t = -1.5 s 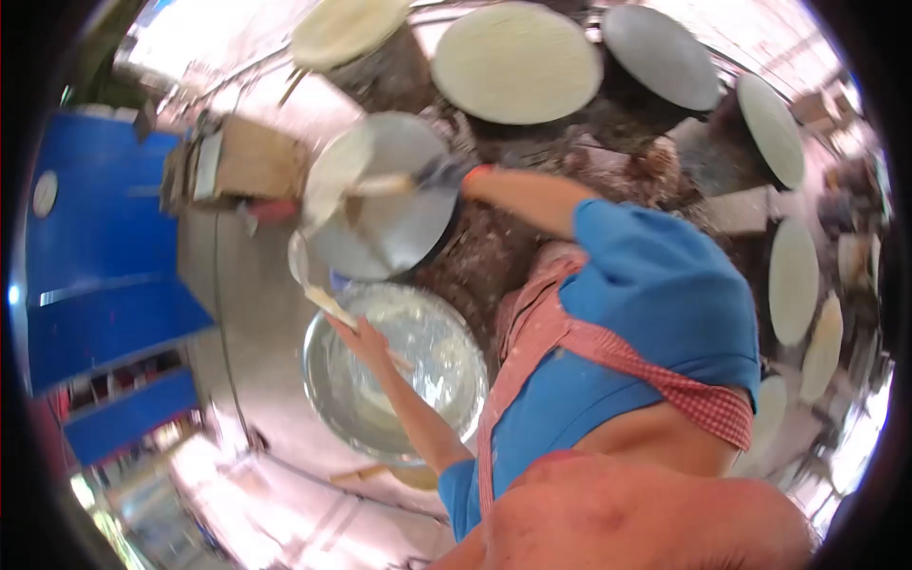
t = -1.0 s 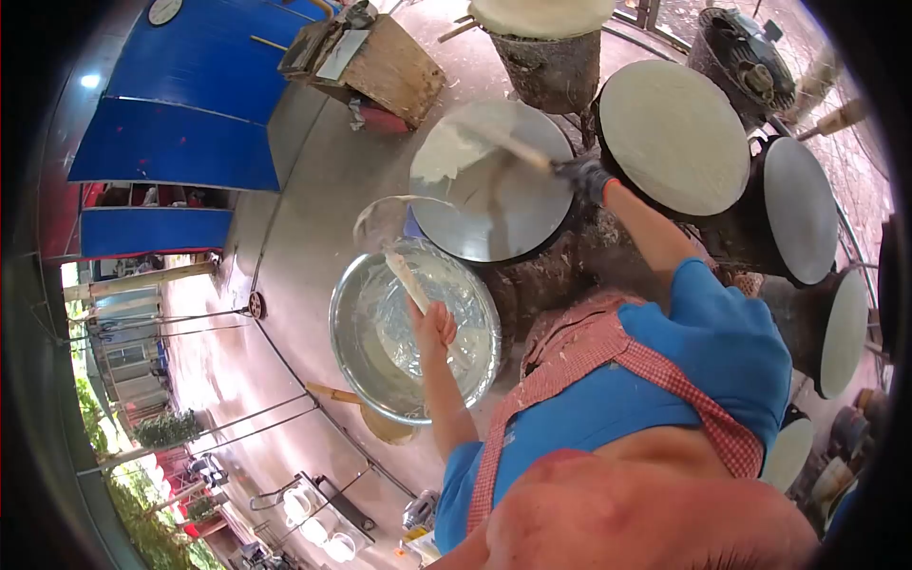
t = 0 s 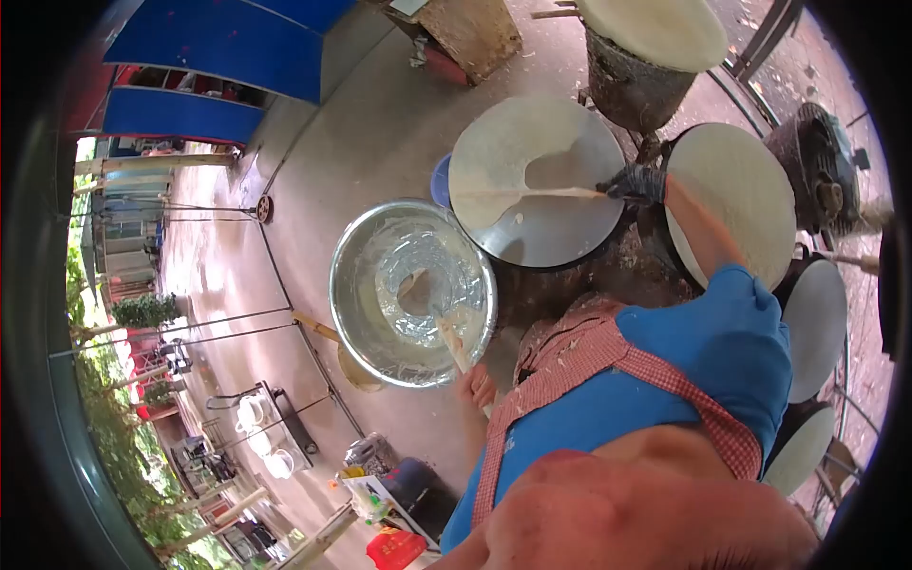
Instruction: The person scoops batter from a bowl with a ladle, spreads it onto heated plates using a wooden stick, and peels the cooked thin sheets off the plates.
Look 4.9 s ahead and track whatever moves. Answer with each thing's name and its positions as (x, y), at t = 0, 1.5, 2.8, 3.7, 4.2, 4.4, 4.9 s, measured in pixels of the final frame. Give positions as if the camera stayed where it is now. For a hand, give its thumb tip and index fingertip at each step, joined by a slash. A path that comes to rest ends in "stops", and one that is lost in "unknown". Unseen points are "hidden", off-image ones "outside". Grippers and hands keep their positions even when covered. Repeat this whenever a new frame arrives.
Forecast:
metal ladle with white handle: (450, 338) (451, 394) (481, 384) (466, 379) (457, 339) (465, 293) (476, 341)
long flat wooden stick: (534, 192) (614, 249) (575, 225) (550, 215) (572, 203) (581, 217) (551, 271)
left hand: (471, 370)/(469, 348) (451, 407)/(451, 420) (482, 401)/(482, 419) (467, 399)/(474, 382) (460, 355)/(458, 363) (474, 306)/(467, 322) (493, 348)/(496, 345)
right hand: (605, 185)/(601, 186) (640, 326)/(634, 312) (613, 288)/(610, 275) (595, 269)/(594, 262) (625, 227)/(621, 213) (638, 256)/(636, 243) (598, 316)/(594, 302)

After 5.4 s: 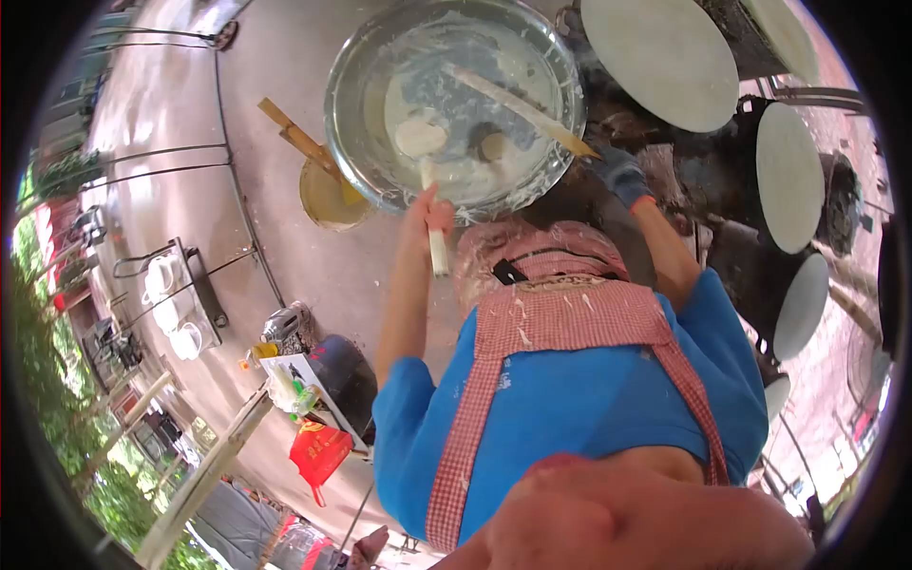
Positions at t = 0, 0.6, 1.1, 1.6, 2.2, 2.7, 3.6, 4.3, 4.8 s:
metal ladle with white handle: (428, 177) (371, 127) (381, 143) (393, 131) (417, 189) (437, 184) (465, 174) (295, 212) (401, 184)
long flat wooden stick: (520, 108) (454, 107) (456, 113) (443, 114) (545, 165) (518, 175) (534, 155) (638, 79) (535, 143)
left hand: (435, 187)/(437, 205) (400, 144)/(378, 135) (411, 150)/(388, 145) (417, 135)/(395, 133) (418, 210)/(414, 198) (441, 200)/(438, 204) (475, 185)/(470, 186) (346, 261)/(349, 250) (386, 210)/(398, 245)
right hand: (587, 160)/(590, 144) (503, 140)/(512, 126) (500, 141)/(511, 130) (486, 142)/(497, 135) (618, 176)/(625, 164) (574, 168)/(575, 160) (583, 171)/(594, 166) (718, 227)/(729, 192) (622, 230)/(626, 214)

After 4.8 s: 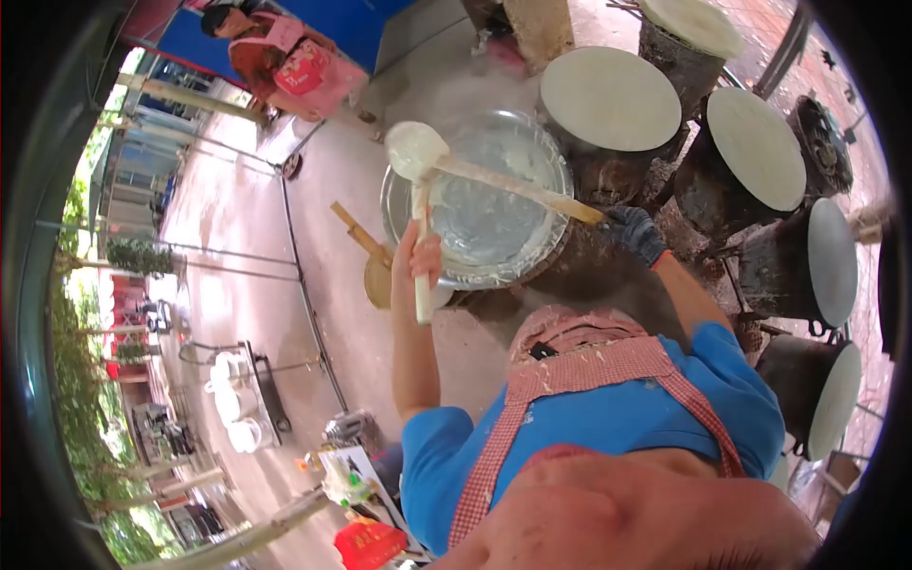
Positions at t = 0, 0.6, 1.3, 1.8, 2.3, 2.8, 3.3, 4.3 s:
metal ladle with white handle: (420, 202) (612, 152) (853, 245) (869, 226) (804, 212) (802, 212) (795, 224) (772, 236)
long flat wooden stick: (513, 185) (651, 190) (858, 304) (851, 289) (848, 298) (845, 261) (859, 285) (828, 262)
left hand: (414, 224)/(421, 239) (597, 180)/(615, 192) (849, 257)/(846, 246) (854, 233)/(867, 223) (789, 223)/(798, 209) (791, 226)/(797, 207) (791, 252)/(787, 226) (771, 266)/(766, 242)
right hand: (597, 229)/(599, 219) (694, 276)/(700, 274) (833, 364)/(842, 358) (833, 327)/(835, 327) (835, 304)/(834, 305) (838, 305)/(836, 305) (846, 316)/(841, 317) (839, 313)/(837, 308)

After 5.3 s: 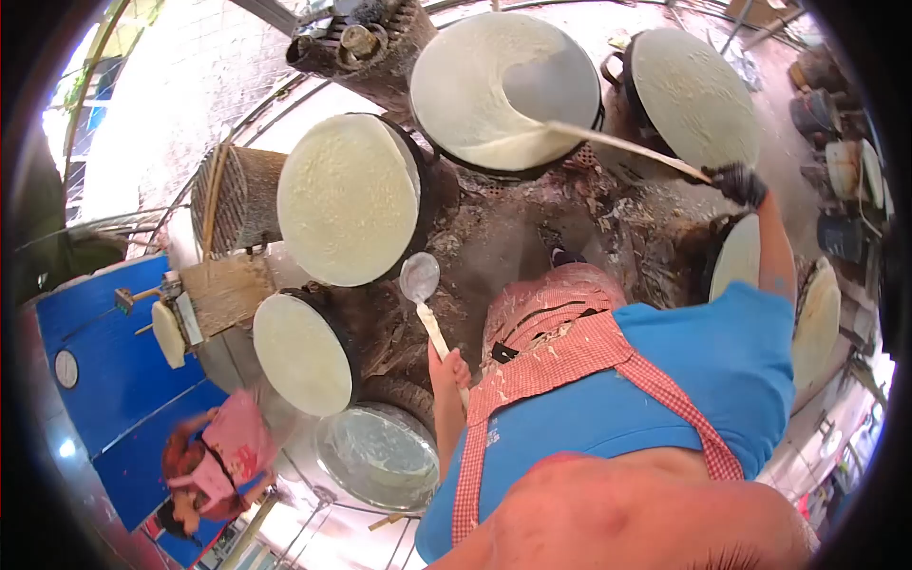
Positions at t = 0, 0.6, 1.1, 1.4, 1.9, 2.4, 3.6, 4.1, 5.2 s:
metal ladle with white handle: (429, 322) (404, 377) (441, 366) (455, 342) (479, 311) (466, 311) (496, 154) (501, 228) (739, 103)
long flat wooden stick: (627, 145) (532, 180) (524, 173) (527, 179) (595, 123) (557, 112) (561, 147) (543, 132) (770, 160)
left hand: (457, 350)/(436, 332) (419, 414)/(422, 417) (448, 405)/(451, 393) (464, 386)/(460, 360) (489, 341)/(484, 355) (472, 341)/(469, 352) (519, 165)/(509, 166) (501, 229)/(495, 258) (742, 115)/(736, 114)
right hand: (699, 180)/(692, 173) (541, 239)/(543, 228) (573, 208)/(571, 207) (582, 207)/(584, 196) (615, 174)/(614, 162) (582, 151)/(583, 145) (603, 204)/(605, 191) (609, 232)/(611, 214) (755, 204)/(755, 203)

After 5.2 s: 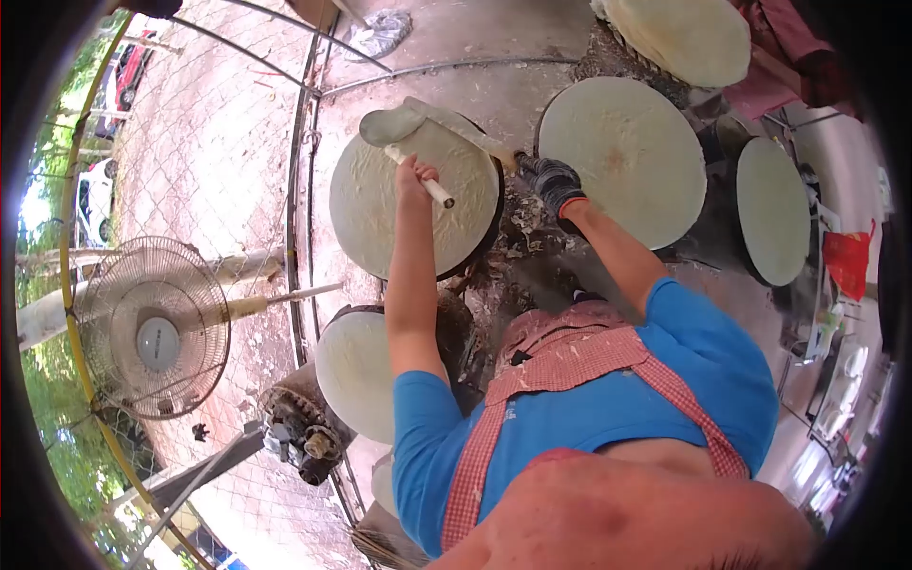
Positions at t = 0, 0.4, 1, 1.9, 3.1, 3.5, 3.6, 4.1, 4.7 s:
metal ladle with white handle: (399, 157) (384, 191) (434, 281) (563, 525) (655, 523) (631, 532) (624, 540) (587, 552) (590, 556)
long flat wooden stick: (463, 131) (502, 159) (501, 213) (443, 441) (502, 474) (457, 544) (449, 556) hidden hidden
thin round cooked sheet: (385, 484) (385, 484) (385, 484) (385, 484) (385, 484) (431, 502) (429, 506) (389, 559) (396, 549)
left hand: (413, 153)/(412, 166) (385, 206)/(387, 222) (457, 264)/(468, 284) (576, 521)/(595, 524) (660, 516)/(662, 515) (639, 529)/(625, 531) (630, 537)/(616, 538) (598, 549)/(583, 549) (598, 554)/(586, 555)
right hand: (516, 174)/(517, 162) (523, 200)/(517, 201) (504, 272)/(502, 264) (503, 404)/(491, 398) (436, 481)/(438, 486) (419, 536)/(414, 538) (415, 550)/(410, 553) outside (382, 532)/(379, 524)

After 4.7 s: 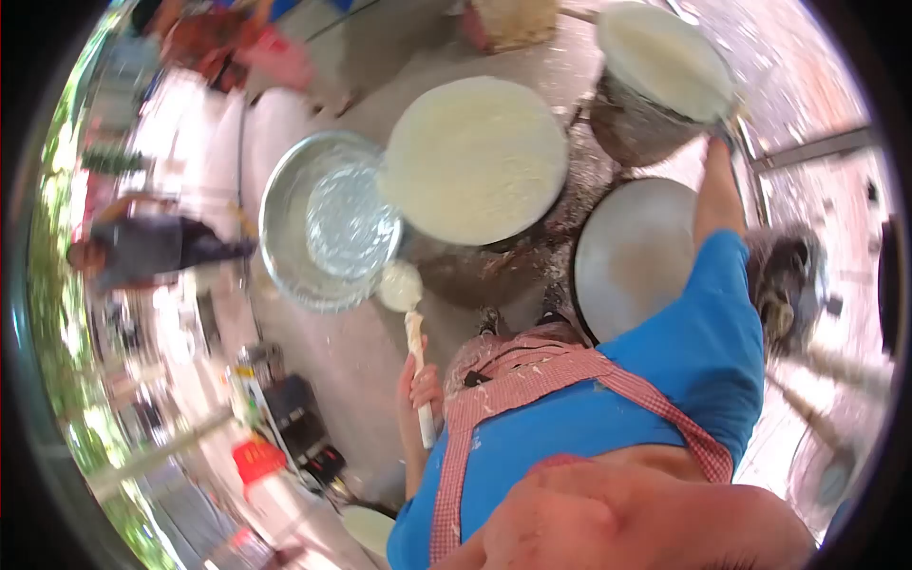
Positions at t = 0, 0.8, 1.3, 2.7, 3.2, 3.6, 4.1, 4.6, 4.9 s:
metal ladle with white handle: (415, 338) (314, 379) (321, 403) (331, 272) (264, 286) (103, 353) (246, 309) (540, 389) (683, 315)
long flat wooden stick: hidden (443, 163) (401, 190) (344, 267) (329, 269) (164, 243) (377, 296) (581, 411) (676, 419)
left hand: (409, 359)/(425, 341) (319, 389)/(321, 382) (326, 410)/(329, 411) (336, 276)/(336, 272) (264, 287)/(267, 302) (116, 355)/(114, 352) (251, 324)/(255, 340) (528, 376)/(545, 400) (663, 338)/(670, 317)
right hand: (706, 120)/(713, 135) (490, 251)/(495, 250) (463, 266)/(470, 256) (367, 276)/(378, 269) (365, 305)/(375, 292) (206, 277)/(194, 246) (416, 361)/(435, 343) (569, 473)/(582, 469) (641, 459)/(659, 453)

